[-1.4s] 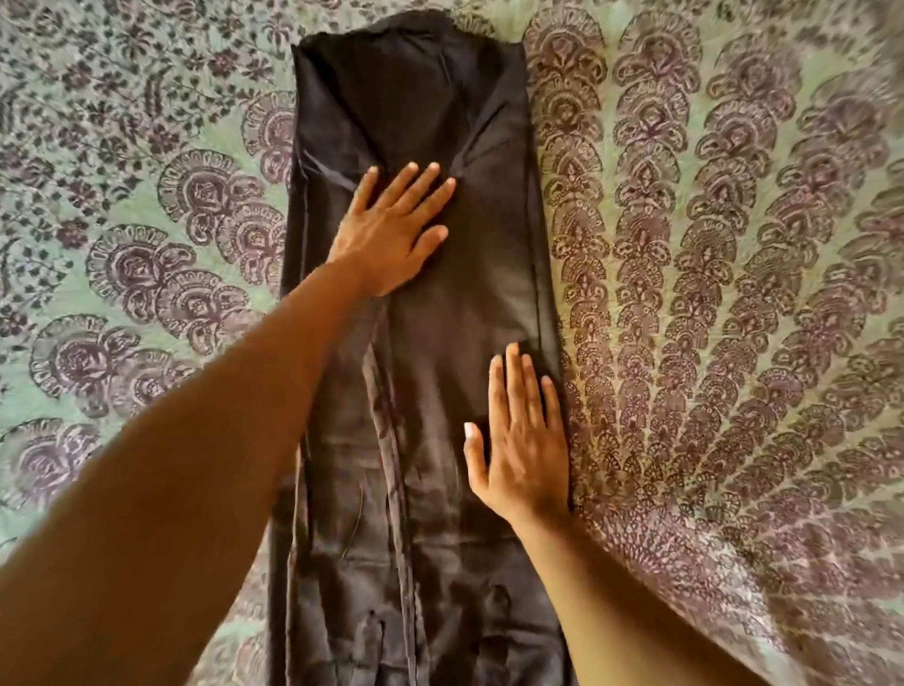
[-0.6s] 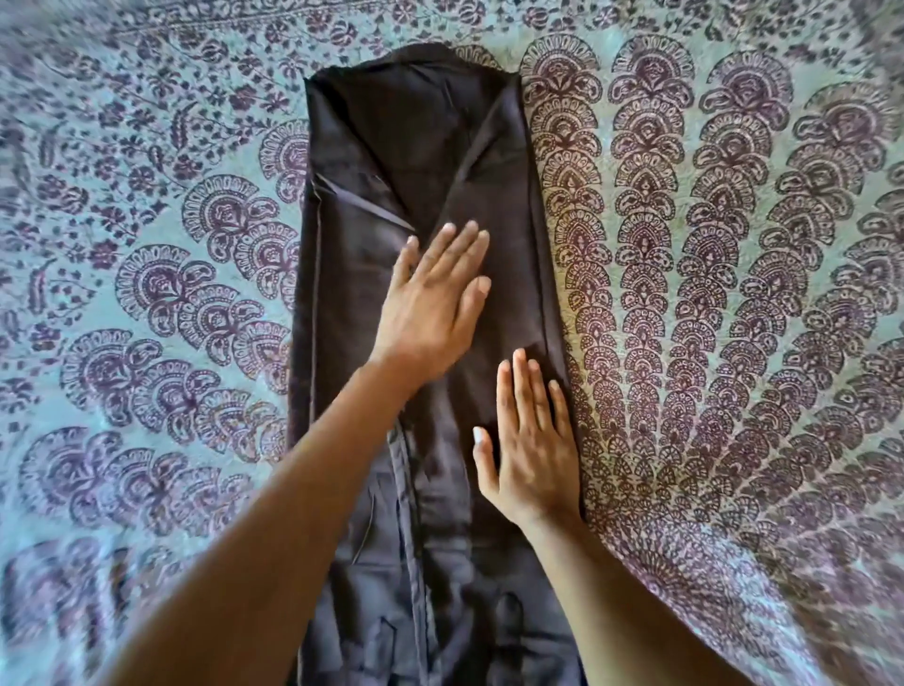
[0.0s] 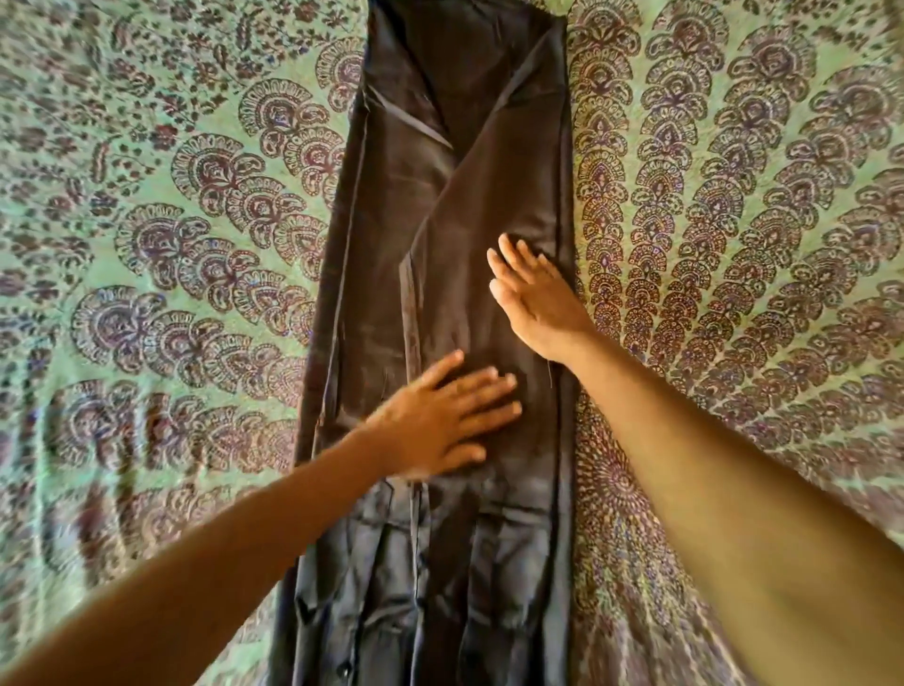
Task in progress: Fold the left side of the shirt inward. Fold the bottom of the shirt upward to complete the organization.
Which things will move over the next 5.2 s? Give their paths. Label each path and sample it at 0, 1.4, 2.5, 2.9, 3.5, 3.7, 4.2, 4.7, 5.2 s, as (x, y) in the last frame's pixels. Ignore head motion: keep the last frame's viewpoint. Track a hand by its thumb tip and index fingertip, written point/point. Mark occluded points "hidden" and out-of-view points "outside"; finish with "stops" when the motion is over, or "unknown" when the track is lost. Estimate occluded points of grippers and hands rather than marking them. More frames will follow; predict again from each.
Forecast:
dark brown button-up shirt: (441, 339) (441, 339) (455, 293) (458, 245) (452, 235) (451, 227) stops
left hand: (477, 445)/(505, 402) (228, 679)/(333, 648) (257, 333)/(279, 300) (316, 177)/(323, 169) (337, 191)/(323, 222) (370, 195)/(348, 169) (352, 215)/(332, 175) (385, 342)/(379, 297) (322, 435)/(337, 376)
right hand: (493, 282)/(490, 246) (623, 653)/(545, 588) (542, 394)/(540, 352) (555, 214)/(554, 224) (565, 204)/(583, 226) (531, 206)/(551, 173) (492, 236)/(520, 198) (499, 369)/(526, 326) (523, 443)/(539, 380)

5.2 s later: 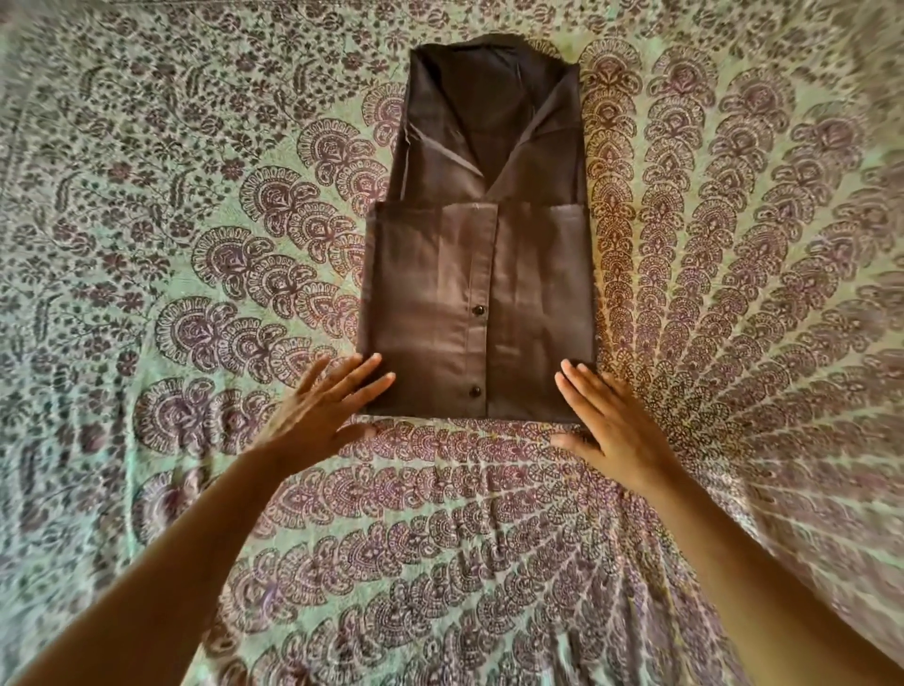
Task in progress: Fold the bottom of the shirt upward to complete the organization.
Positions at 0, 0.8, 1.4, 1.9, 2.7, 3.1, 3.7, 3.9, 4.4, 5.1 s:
dark brown button-up shirt: (483, 243) (479, 386) (491, 292) (487, 292) (486, 284) (486, 284) (486, 288) (485, 287) (564, 249) (720, 665)
left hand: (376, 423)/(386, 372) (277, 460)/(284, 440) (371, 163)/(356, 159) (388, 178)/(375, 173) (459, 259)/(444, 219) (401, 301)/(380, 271) (405, 281)/(382, 282) (408, 293)/(399, 275) (532, 251)/(571, 180) (262, 441)/(401, 438)
right hand: (552, 427)/(562, 374) (669, 488)/(650, 480) (608, 178)/(609, 200) (582, 182)/(602, 178) (519, 281)/(533, 242) (527, 315)/(541, 277) (527, 313)/(541, 273) (522, 310)/(540, 274) (568, 109)/(544, 189) unknown

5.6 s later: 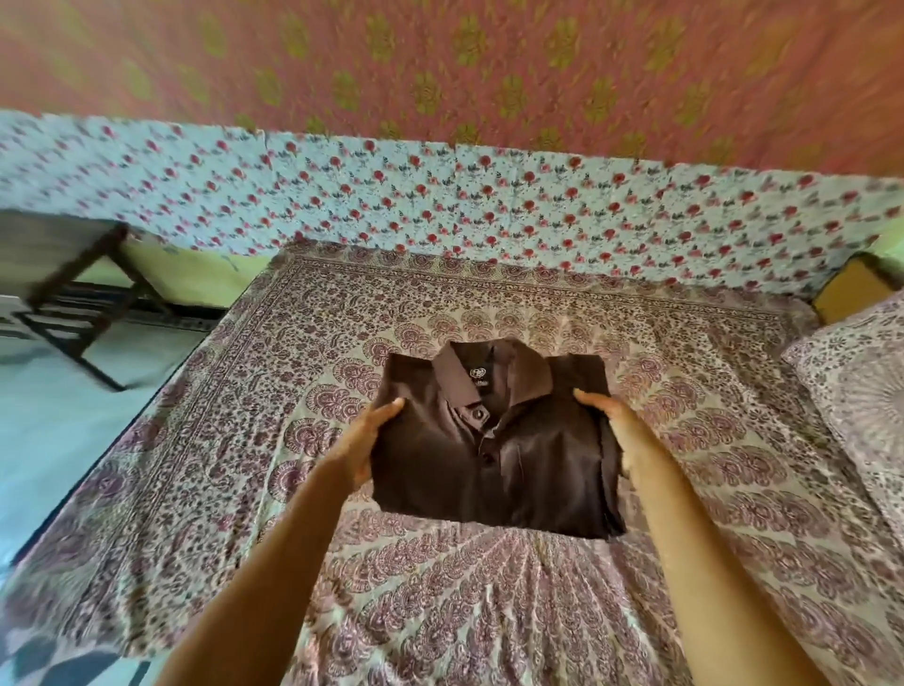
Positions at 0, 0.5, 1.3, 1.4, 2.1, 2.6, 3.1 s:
dark brown button-up shirt: (494, 446) (300, 477) (1, 609) (13, 603) (141, 516) stops
left hand: (410, 403)/(413, 396) (163, 445)/(170, 432) outside outside (90, 470)/(98, 465) (66, 506)/(67, 512) (64, 533)/(57, 516)
right hand: (567, 397)/(557, 402) (385, 417)/(381, 402) (119, 550)/(134, 537) (122, 550)/(138, 537) (212, 485)/(222, 493) (172, 538)/(196, 556) (173, 542)/(213, 544)

